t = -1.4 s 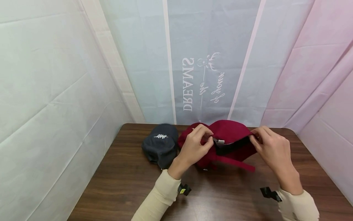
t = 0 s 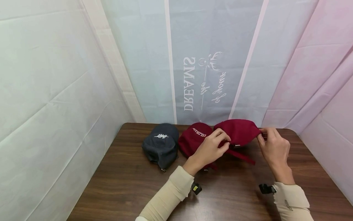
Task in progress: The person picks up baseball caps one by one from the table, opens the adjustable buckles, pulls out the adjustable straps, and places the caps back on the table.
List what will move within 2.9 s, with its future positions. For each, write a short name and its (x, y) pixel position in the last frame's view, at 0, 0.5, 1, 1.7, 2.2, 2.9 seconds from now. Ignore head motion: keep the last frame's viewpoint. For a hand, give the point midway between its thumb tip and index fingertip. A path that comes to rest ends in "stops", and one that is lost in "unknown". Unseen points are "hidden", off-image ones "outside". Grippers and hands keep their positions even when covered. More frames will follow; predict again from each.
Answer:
burgundy Colorado baseball cap: (237, 133) (237, 138) (235, 141) (233, 145) stops
left hand: (233, 144) (237, 149) (238, 157) (240, 167) (233, 167) (211, 147)
right hand: (267, 131) (265, 136) (261, 144) (256, 150) stops

